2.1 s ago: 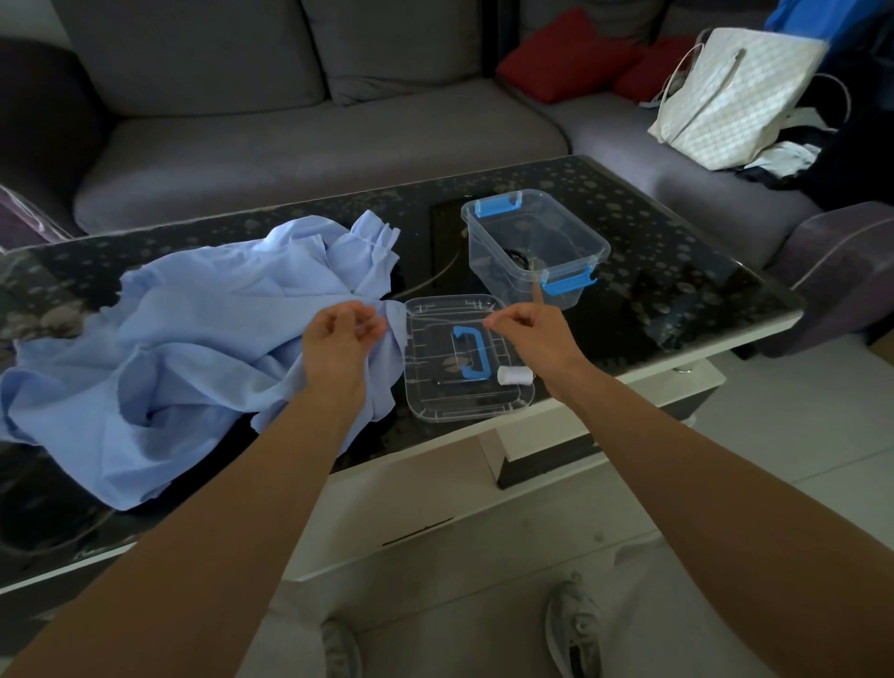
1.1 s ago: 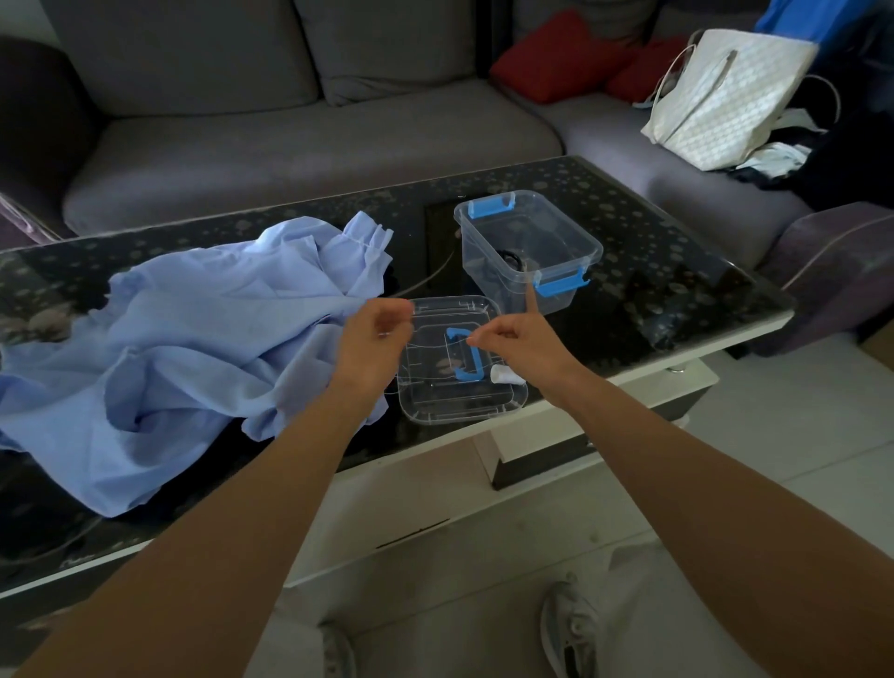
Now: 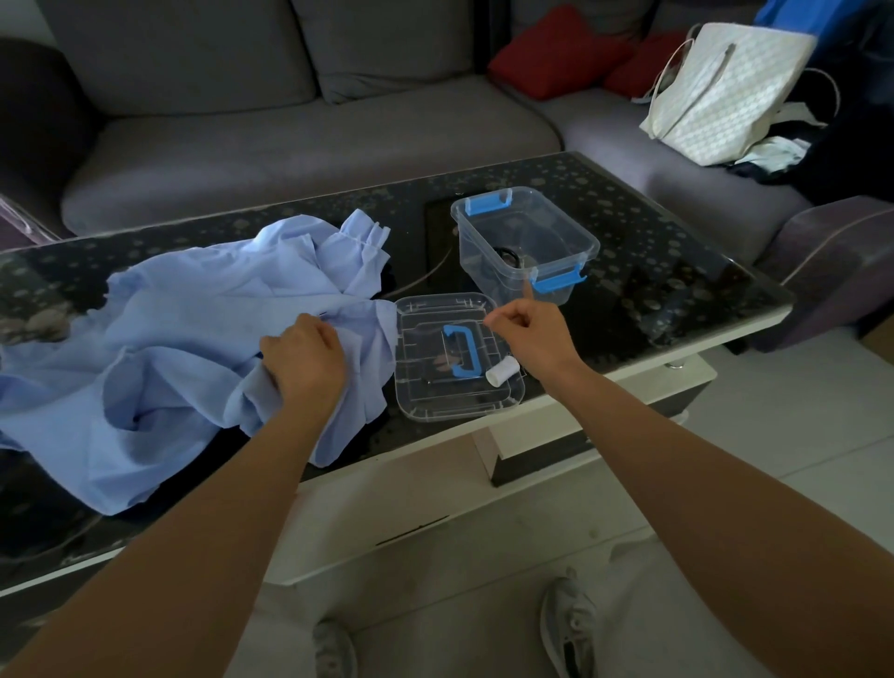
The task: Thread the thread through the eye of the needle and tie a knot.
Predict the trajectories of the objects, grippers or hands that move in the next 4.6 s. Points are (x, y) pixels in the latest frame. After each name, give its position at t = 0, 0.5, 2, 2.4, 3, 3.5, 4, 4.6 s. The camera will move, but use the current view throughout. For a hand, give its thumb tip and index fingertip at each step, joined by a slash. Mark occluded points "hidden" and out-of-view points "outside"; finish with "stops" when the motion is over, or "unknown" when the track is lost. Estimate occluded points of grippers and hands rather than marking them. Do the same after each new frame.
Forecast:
needle with white thread: (465, 322) (461, 331) (459, 327) (455, 322) (467, 328) (453, 335) (449, 326) (445, 328)
left hand: (309, 324)/(309, 334) (462, 333)/(461, 317) (444, 322)/(441, 331) (378, 318)/(367, 322) (357, 308)/(337, 274) (440, 327)/(439, 332) (414, 317)/(412, 320) (409, 315)/(404, 318)
right hand: (487, 316)/(488, 320) (465, 327)/(462, 332) (467, 325)/(465, 329) (477, 321)/(476, 323) (477, 322)/(474, 324) (460, 332)/(459, 337) (477, 325)/(473, 329) (493, 318)/(469, 328)

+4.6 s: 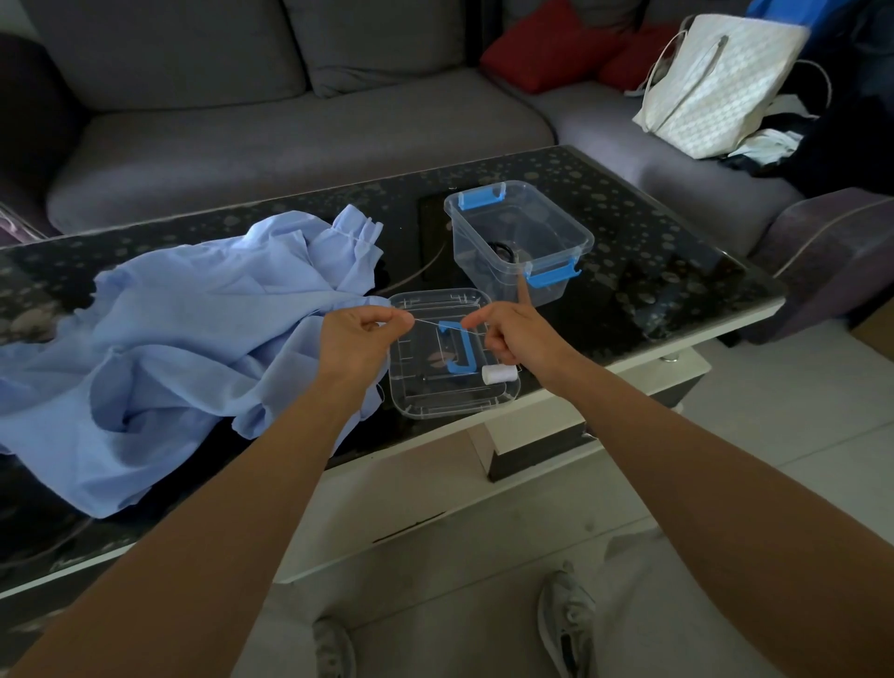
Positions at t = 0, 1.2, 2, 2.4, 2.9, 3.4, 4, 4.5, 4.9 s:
clear plastic box with blue latches: (518, 239) (518, 239) (520, 237) (552, 227) (559, 246) (575, 267) (555, 261) (555, 263) (575, 260)
black scissors: (503, 256) (503, 256) (503, 256) (503, 256) (503, 256) (563, 268) (573, 259) (613, 240) (622, 232)
needle with white thread: (439, 324) (461, 332) (457, 323) (483, 309) (527, 284) (538, 297) (526, 289) (532, 279) (520, 296)
left hand: (402, 311)/(397, 314) (456, 330)/(446, 308) (448, 313)/(449, 319) (472, 297)/(479, 300) (522, 277)/(527, 276) (532, 297)/(532, 297) (521, 283)/(522, 285) (527, 270)/(531, 271) (519, 280)/(521, 282)
right hand: (487, 313)/(463, 324) (467, 325)/(465, 330) (518, 291)/(522, 244) (531, 306)/(531, 296) (550, 338)/(541, 329) (556, 312)/(552, 287) (564, 292)/(571, 280) (555, 296)/(583, 252) (560, 288)/(598, 234)

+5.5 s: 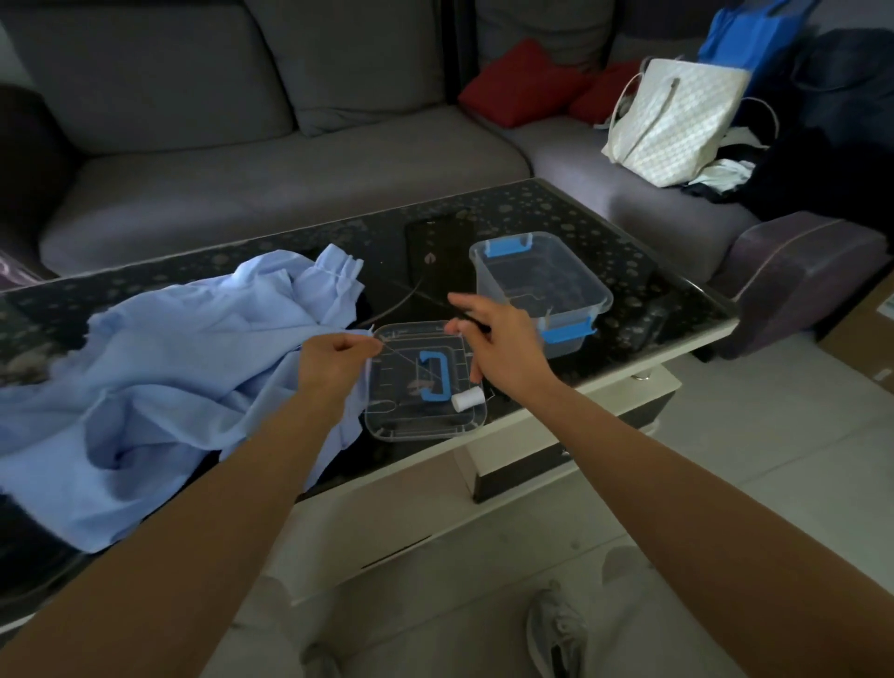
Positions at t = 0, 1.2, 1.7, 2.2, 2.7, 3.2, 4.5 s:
black scissors: (461, 312) (451, 348) (453, 358) (417, 400) (415, 392) (427, 379) (441, 358)
needle with white thread: (395, 351) (394, 362) (395, 366) (390, 365) (402, 369) (410, 376) (375, 348)
left hand: (378, 343)/(375, 354) (384, 354)/(381, 360) (382, 360)/(379, 366) (374, 355)/(368, 367) (403, 353)/(404, 355) (411, 350)/(418, 353) (372, 350)/(374, 354)
right hand: (462, 319)/(455, 288) (465, 356)/(472, 358) (454, 320)/(427, 389) (442, 355)/(453, 438) (431, 349)/(435, 431) (439, 345)/(442, 423) (458, 362)/(466, 363)

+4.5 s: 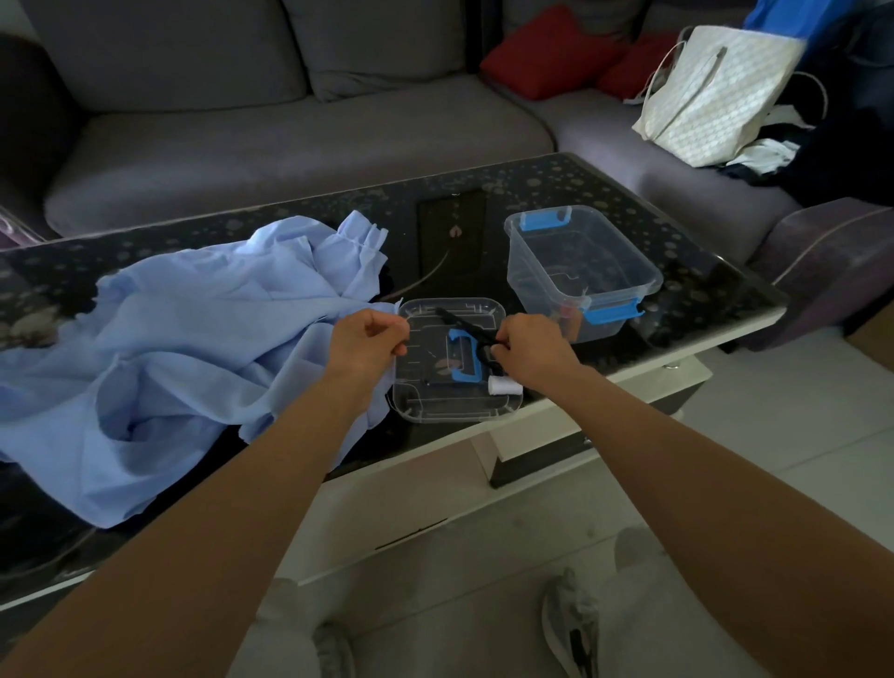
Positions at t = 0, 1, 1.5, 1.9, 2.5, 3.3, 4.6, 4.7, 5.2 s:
clear lid with blue handle: (455, 359) (479, 345) (510, 325) stops
black scissors: (479, 335) (505, 322) (551, 311) stops
needle with white thread: (407, 322) (450, 360) (489, 347) (486, 311) (445, 318) (456, 347) (452, 347) (453, 349) (457, 340)
left hand: (404, 324)/(407, 328) (445, 350)/(447, 353) (488, 337)/(488, 336) (485, 308)/(489, 308) (426, 302)/(421, 300) (445, 338)/(446, 327) (447, 341)/(434, 339) (449, 343)/(433, 341) (455, 349)/(446, 346)
right hand: (492, 341)/(499, 343) (511, 398)/(490, 342) (538, 374)/(528, 323) (499, 311)/(476, 298) (459, 325)/(458, 329) (462, 347)/(466, 349) (458, 343)/(455, 344) (458, 343)/(455, 342) (464, 326)/(462, 328)

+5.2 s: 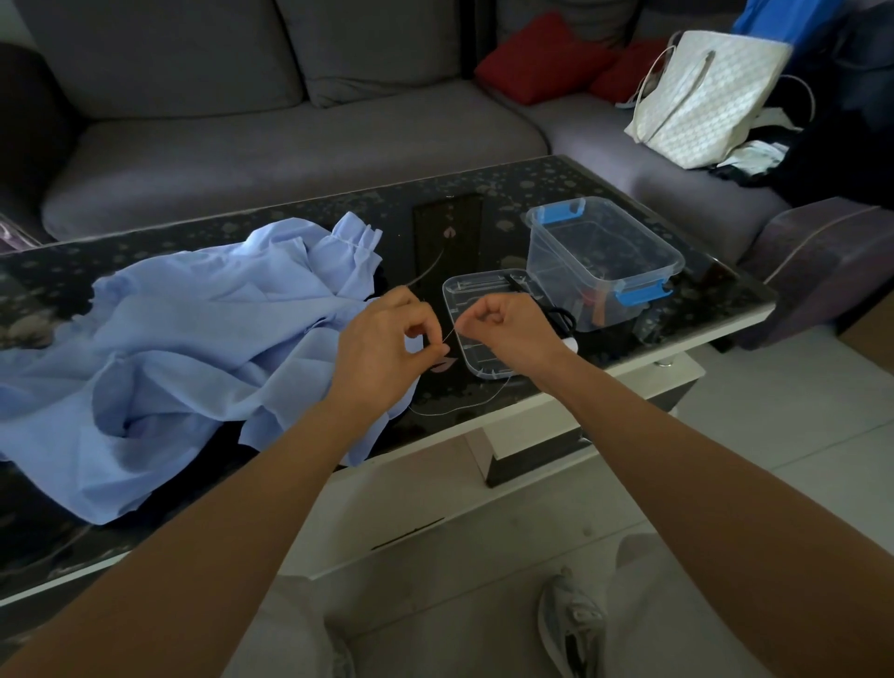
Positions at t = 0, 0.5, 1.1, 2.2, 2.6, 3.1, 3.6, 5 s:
needle with white thread: (450, 335) (441, 334) (430, 350) (427, 330) (461, 364) (449, 345) (435, 339) (444, 331)
left hand: (448, 344)/(439, 340) (433, 344)/(420, 343) (430, 349)/(418, 344) (381, 308)/(400, 313) (257, 294)/(250, 302) (330, 313)/(322, 294) (404, 340)/(421, 348) (375, 328)/(389, 344)
right hand: (457, 322)/(455, 324) (454, 320)/(452, 322) (434, 342)/(425, 352) (439, 335)/(436, 343) (479, 368)/(483, 363) (462, 337)/(459, 340) (447, 345)/(443, 348) (473, 337)/(470, 346)

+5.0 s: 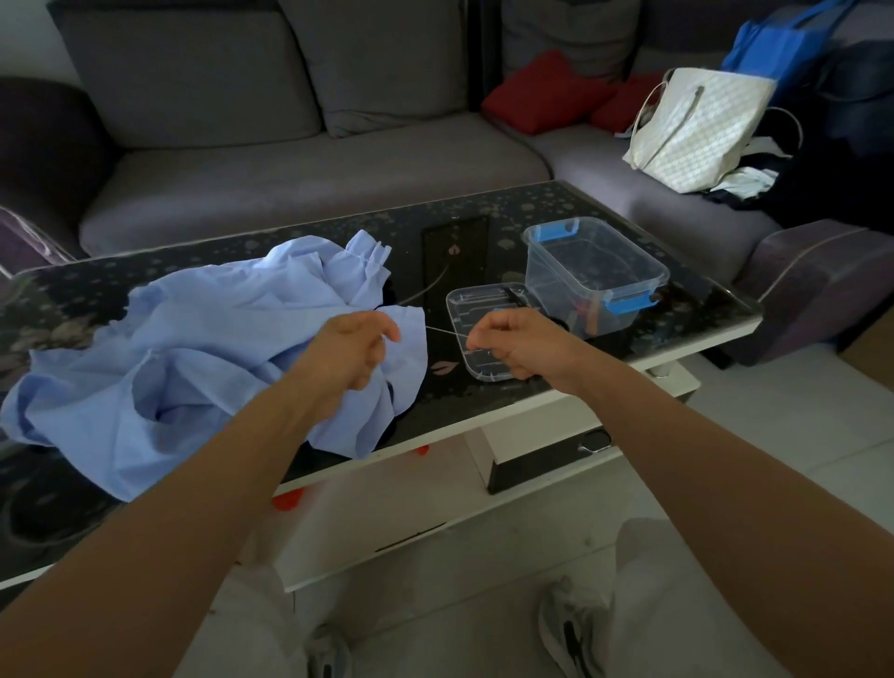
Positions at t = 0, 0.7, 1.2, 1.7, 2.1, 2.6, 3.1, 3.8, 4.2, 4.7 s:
needle with white thread: (444, 331) (451, 377) (474, 378) (307, 384) (351, 453) (450, 404) (444, 400) (450, 399) hidden hidden
left hand: (382, 328)/(395, 341) (424, 445)/(425, 468) (401, 513)/(416, 500) (276, 364)/(281, 358) (274, 372)/(278, 373) (293, 367)/(291, 360) (326, 411)/(296, 407) (304, 405)/(264, 432) (148, 371)/(121, 357) (80, 379)/(94, 371)
right hand: (470, 337)/(467, 345) (526, 271)/(516, 271) (489, 286)/(470, 284) (317, 388)/(362, 395) (356, 455)/(366, 457) (386, 374)/(395, 367) (389, 380)/(398, 384) (391, 374)/(398, 375) (306, 409)/(320, 405) (322, 371)/(339, 377)

